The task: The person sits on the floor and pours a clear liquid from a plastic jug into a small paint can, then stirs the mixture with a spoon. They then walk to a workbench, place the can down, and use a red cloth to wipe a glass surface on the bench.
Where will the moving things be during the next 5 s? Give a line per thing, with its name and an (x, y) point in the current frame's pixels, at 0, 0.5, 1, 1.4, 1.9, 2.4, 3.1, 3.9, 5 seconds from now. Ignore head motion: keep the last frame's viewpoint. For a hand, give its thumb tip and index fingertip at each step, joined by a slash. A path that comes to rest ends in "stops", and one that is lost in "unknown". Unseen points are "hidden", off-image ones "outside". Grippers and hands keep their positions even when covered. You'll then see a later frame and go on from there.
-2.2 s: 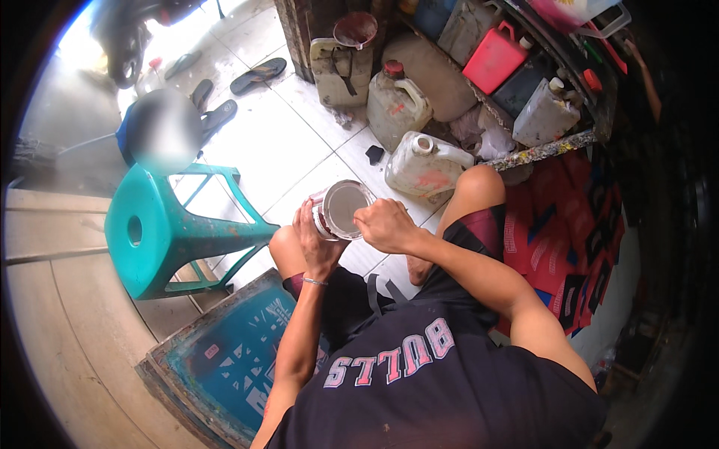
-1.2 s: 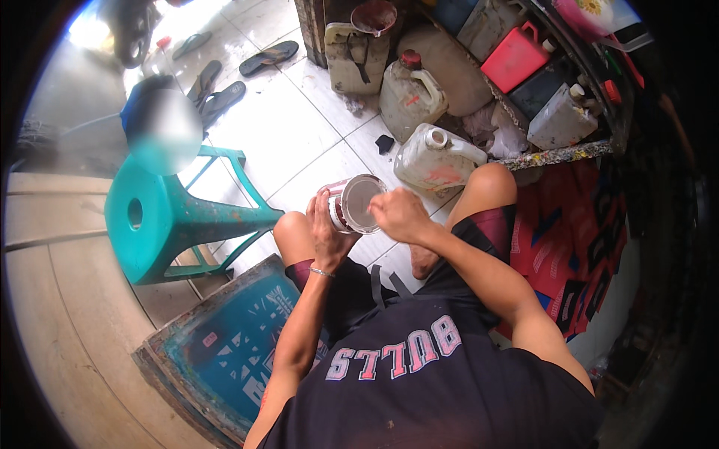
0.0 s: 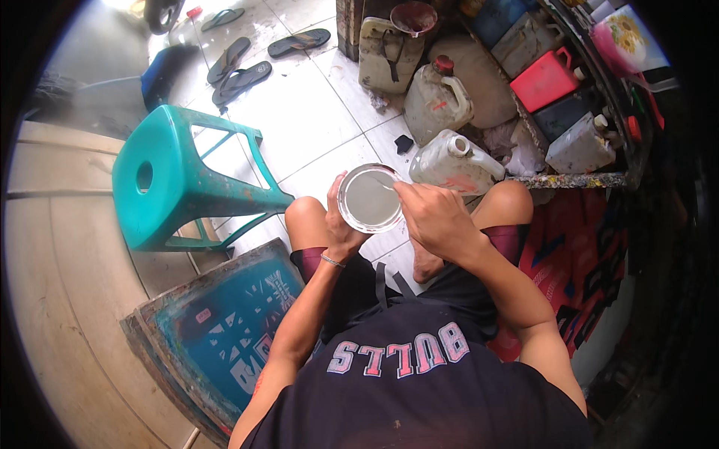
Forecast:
small red and white paint can: (371, 199) (371, 198) (374, 198) (373, 196) (357, 183) (368, 176) (370, 180) (372, 198) (376, 199)
metal spoon: (389, 187) (391, 193) (393, 198) (394, 202) (381, 191) (402, 156) (405, 180) hidden hidden
left hand: (384, 217)/(349, 179) (380, 215)/(340, 174) (375, 212)/(342, 173) (374, 211)/(346, 174) (375, 205)/(325, 173) (386, 206)/(333, 170) (386, 203)/(336, 166) (381, 215)/(344, 175) (381, 214)/(348, 176)
right hand: (406, 204)/(407, 199) (396, 223)/(391, 216) (400, 204)/(392, 196) (403, 206)/(400, 205) (421, 195)/(410, 193) (467, 172)/(453, 165) (441, 193)/(431, 181) (392, 201)/(381, 192) (391, 203)/(391, 205)

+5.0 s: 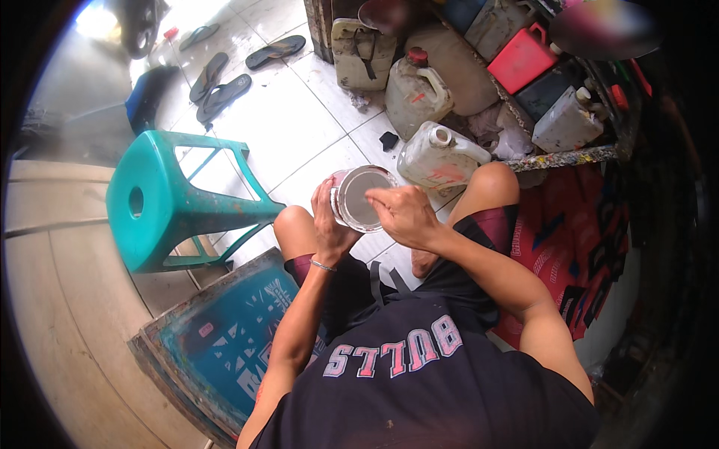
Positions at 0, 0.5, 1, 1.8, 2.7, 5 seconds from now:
small red and white paint can: (363, 199) (363, 196) (360, 201) (358, 183) (351, 183) (373, 175)
metal spoon: hidden (374, 199) (377, 196) (381, 190) (373, 187) (387, 186)
left hand: (370, 213)/(332, 179) (370, 213)/(330, 180) (371, 215)/(328, 182) (367, 201)/(323, 169) (355, 203)/(318, 173) (382, 198)/(340, 167)
right hand: (376, 201)/(376, 203) (386, 207)/(389, 206) (376, 208)/(378, 207) (397, 193)/(404, 186) (435, 163)/(427, 149) (426, 157)/(423, 147)

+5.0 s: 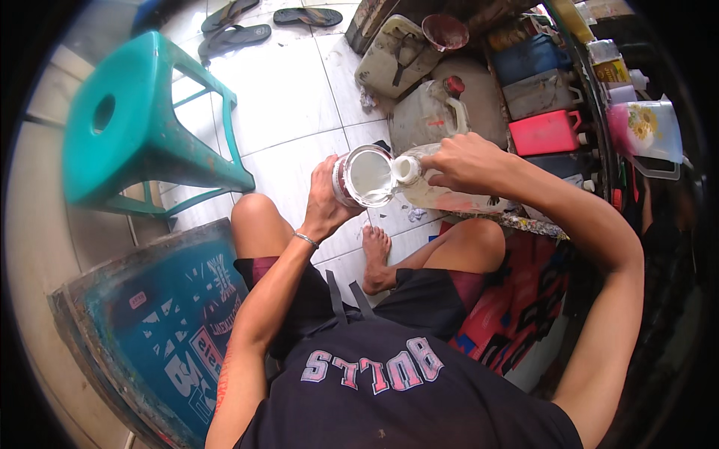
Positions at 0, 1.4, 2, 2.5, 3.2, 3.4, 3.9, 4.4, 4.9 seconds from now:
small red and white paint can: (366, 176) (323, 172) (339, 169) (341, 187) hidden hidden hidden hidden hidden
metal spoon: (376, 193) hidden (354, 187) (357, 202) hidden hidden hidden hidden hidden
red jug cap: (617, 197) (617, 197) (623, 194) (465, 162) (459, 159) (453, 152) (463, 157) (475, 163) (475, 163)
left hand: (364, 203)/(336, 155) (343, 199)/(324, 165) (353, 203)/(328, 160) (357, 213)/(327, 166) unknown
right hand: (435, 181)/(434, 170) (465, 196)/(476, 181) (619, 198)/(629, 184) (466, 173)/(463, 152) (465, 143)/(478, 154) (447, 157)/(458, 154) (443, 151)/(451, 156) (472, 196)/(485, 184) (442, 216)/(460, 209)

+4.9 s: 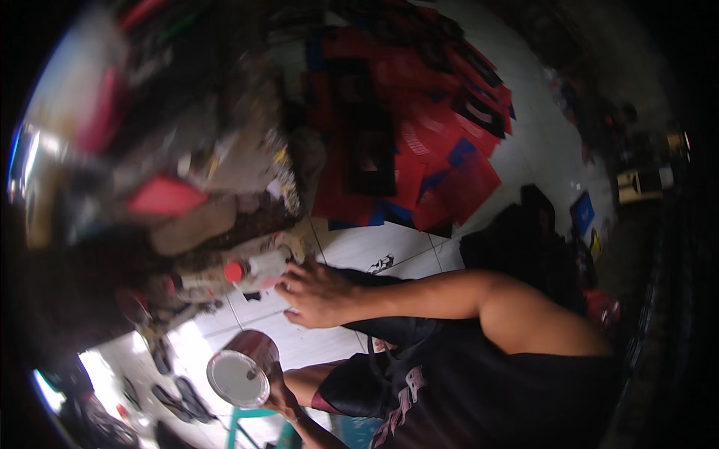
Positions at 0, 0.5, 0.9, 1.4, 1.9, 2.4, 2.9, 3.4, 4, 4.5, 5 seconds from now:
right hand: (291, 318)/(281, 289) (293, 338)/(285, 298) unknown

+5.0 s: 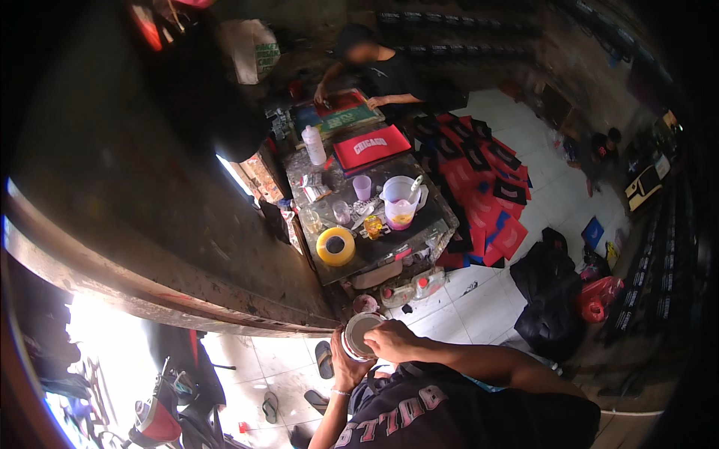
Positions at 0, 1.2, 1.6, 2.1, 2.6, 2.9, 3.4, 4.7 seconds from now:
small red and white paint can: (363, 337) (253, 396) (218, 378) (181, 305) (167, 239) (165, 207) (177, 166) (201, 101)
left hand: (379, 355)/(343, 326) (275, 405)/(238, 395) (235, 386)/(202, 380) (191, 313)/(164, 303) (174, 249)/(155, 235) (171, 217)/(155, 202) (178, 173)/(171, 164) (201, 104)/(200, 99)
right hand: (368, 341)/(371, 339) (251, 396)/(255, 393) (212, 374)/(216, 374) (175, 301)/(179, 302) (159, 229)/(161, 230) (163, 201)/(167, 202) (170, 153)/(170, 152) (199, 96)/(201, 97)

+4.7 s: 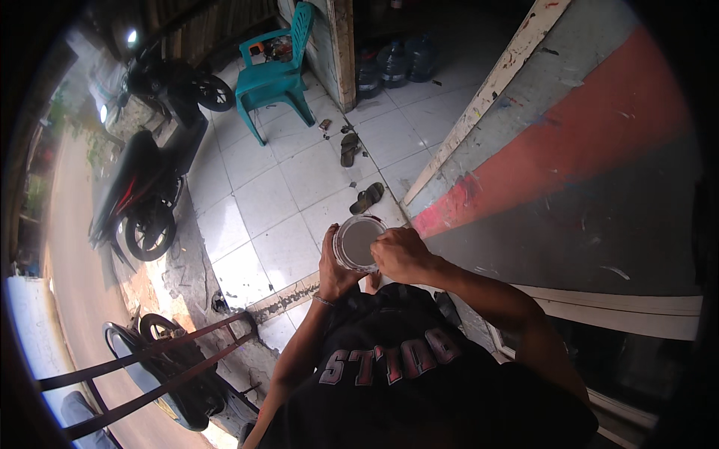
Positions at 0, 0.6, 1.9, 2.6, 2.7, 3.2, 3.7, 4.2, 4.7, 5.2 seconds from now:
small red and white paint can: (359, 244) (345, 121) (467, 22) (491, 5) (491, 3) outside outside outside outside outside
left hand: (375, 266)/(338, 225) (351, 140)/(330, 106) (465, 26)/(465, 15) (493, 6)/(483, 0) (491, 6)/outside outside outside outside outside outside
right hand: (374, 255)/(380, 255) (355, 113)/(359, 116) (470, 24)/(469, 22) (499, 1)/outside (499, 0)/outside outside outside outside outside outside

